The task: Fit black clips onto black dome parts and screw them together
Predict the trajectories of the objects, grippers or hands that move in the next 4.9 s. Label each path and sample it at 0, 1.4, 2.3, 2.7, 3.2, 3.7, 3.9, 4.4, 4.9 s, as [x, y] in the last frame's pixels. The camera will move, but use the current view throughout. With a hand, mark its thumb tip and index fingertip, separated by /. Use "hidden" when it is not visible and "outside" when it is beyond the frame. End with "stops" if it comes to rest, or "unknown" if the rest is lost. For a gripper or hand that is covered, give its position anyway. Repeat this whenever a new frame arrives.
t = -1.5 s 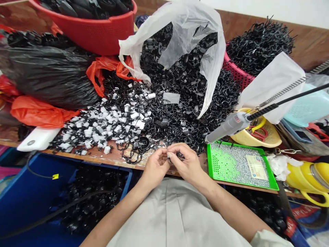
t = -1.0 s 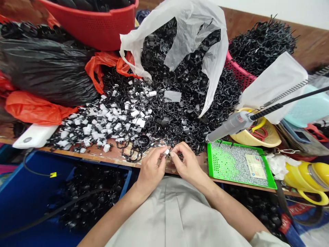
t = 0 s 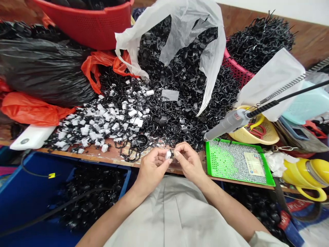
black plastic dome: [161, 120] [161, 120] [169, 168] [156, 182] [155, 171] [153, 169] [157, 170] [161, 163] [164, 165]
small white and black insert: [169, 154] [168, 139] [172, 163] [156, 173] [155, 164] [152, 165] [156, 166] [159, 156] [162, 159]
left hand: [171, 161]/[169, 156] [169, 141]/[172, 131] [169, 166]/[170, 159] [158, 177]/[156, 172] [159, 168]/[156, 161] [159, 167]/[154, 162] [163, 170]/[158, 164] [162, 159]/[160, 152] [169, 165]/[166, 154]
right hand: [177, 154]/[176, 157] [176, 148]/[176, 141] [173, 170]/[173, 160] [166, 172]/[161, 164] [164, 158]/[167, 163] [160, 174]/[154, 165] [172, 134]/[177, 135] [169, 158]/[170, 160] [175, 149]/[175, 147]

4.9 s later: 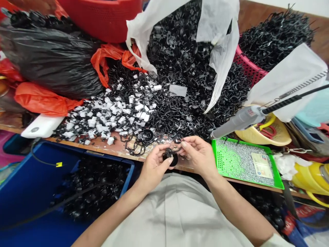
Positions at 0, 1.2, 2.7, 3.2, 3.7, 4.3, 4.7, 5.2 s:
black plastic dome: [171, 158] [174, 171] [174, 161] [164, 155] [162, 159] [162, 153] [164, 153] [153, 152]
small white and black insert: [168, 154] [172, 163] [174, 159] [163, 153] [163, 156] [161, 151] [162, 149] [152, 150]
left hand: [175, 159]/[172, 148] [178, 168]/[175, 164] [173, 150]/[173, 151] [160, 148]/[161, 147] [161, 148]/[164, 148] [160, 144]/[160, 145] [162, 144]/[162, 144] [151, 141]/[152, 143]
right hand: [182, 144]/[181, 142] [177, 158]/[183, 163] [221, 150]/[220, 152] [181, 142]/[182, 146] [174, 150]/[171, 151] [173, 147]/[169, 143] [172, 148]/[172, 151] [174, 157]/[170, 155]

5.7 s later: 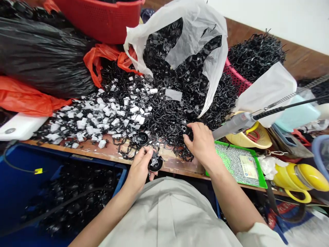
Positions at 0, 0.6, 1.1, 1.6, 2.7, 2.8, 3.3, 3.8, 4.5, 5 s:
grey electric screwdriver: [233, 126] [233, 126] [233, 126] [233, 126] [233, 126] [229, 123] [256, 141] [279, 147] [255, 148] [261, 140]
black plastic dome: [155, 163] [158, 164] [157, 161] [161, 167] [191, 162] [202, 168] [208, 160] [208, 160] [204, 158] [210, 166]
black plastic clip: [188, 132] [159, 160] [157, 159] [162, 162] [189, 156] [200, 161] [205, 155] [205, 155] [202, 156] hidden
left hand: [153, 150]/[155, 154] [154, 152]/[163, 151] [160, 166]/[157, 147] [164, 167]/[165, 156] [195, 160]/[189, 155] [207, 164]/[199, 159] [215, 159]/[203, 154] [213, 159]/[203, 155] [213, 159]/[202, 157] [213, 154]/[208, 158]
right hand: [187, 136]/[188, 128] [165, 171]/[159, 148] [170, 163]/[167, 161] [167, 159]/[163, 157] [225, 136]/[225, 125] [217, 135]/[216, 127] [233, 144]/[234, 138] [248, 145]/[250, 136] [223, 151]/[224, 147] [240, 141]/[241, 134]

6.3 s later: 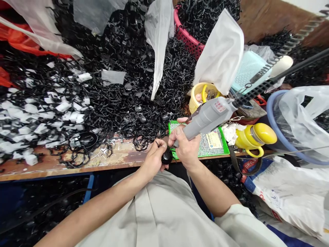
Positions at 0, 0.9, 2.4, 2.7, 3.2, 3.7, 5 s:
grey electric screwdriver: [205, 121] [207, 118] [192, 114] [193, 116] [196, 115] [188, 116] [169, 119]
black plastic dome: [167, 156] [166, 155] [155, 154] [153, 154] [156, 151] stops
left hand: [168, 145]/[166, 148] [167, 144]/[164, 147] [157, 145]/[154, 143] [154, 144]/[152, 144] [165, 154]/[156, 146] [163, 155]/[155, 148] [163, 155]/[156, 147]
right hand: [177, 129]/[180, 121] [187, 124]/[193, 116] [173, 123]/[178, 117] [173, 124]/[179, 115] [169, 124]/[172, 111] [159, 126]/[164, 118] [155, 132]/[162, 124]

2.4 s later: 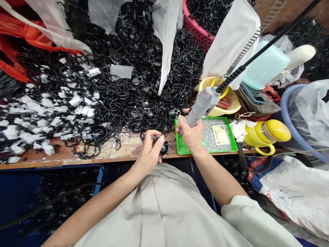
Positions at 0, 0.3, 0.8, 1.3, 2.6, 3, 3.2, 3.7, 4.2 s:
grey electric screwdriver: [200, 108] [201, 109] [206, 107] [200, 109] [177, 112] [224, 113] [217, 114] [198, 115] [198, 119]
black plastic clip: hidden hidden [163, 143] [160, 144] [161, 143] [161, 145] stops
left hand: [164, 138]/[161, 137] [161, 137]/[159, 138] [172, 148]/[162, 140] [170, 149]/[162, 142] [169, 149]/[163, 140] unknown
right hand: [181, 117]/[185, 111] [181, 118]/[186, 109] [178, 116]/[181, 104] [168, 119]/[172, 111] [162, 125]/[169, 118] [188, 121]/[192, 110] [188, 121]/[185, 109] [174, 124]/[171, 114] [162, 131]/[167, 122]

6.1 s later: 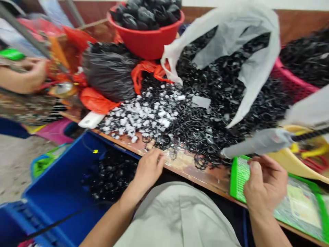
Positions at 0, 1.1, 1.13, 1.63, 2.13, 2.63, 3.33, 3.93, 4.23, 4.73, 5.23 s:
small white and black insert: hidden [137, 139] [137, 139] [165, 148] [181, 152] [198, 157] [204, 165] [195, 156] [196, 159] [193, 169] [187, 160]
left hand: [164, 159]/[165, 160] [139, 141]/[135, 138] [139, 141]/[135, 139] [168, 152]/[168, 145] [180, 151]/[177, 150] [197, 161]/[193, 163] [206, 169]/[206, 164] [194, 161]/[198, 154] [197, 165]/[199, 158] [195, 174]/[200, 170] [188, 166]/[191, 159]
right hand: [259, 168]/[266, 164] [187, 163]/[188, 165] [187, 163]/[188, 165] [187, 162]/[188, 163] [192, 156]/[191, 155] [203, 158]/[200, 158] [211, 162]/[208, 161] [202, 159]/[203, 163] [203, 162]/[204, 165] [200, 173]/[195, 172] [194, 165]/[188, 160]

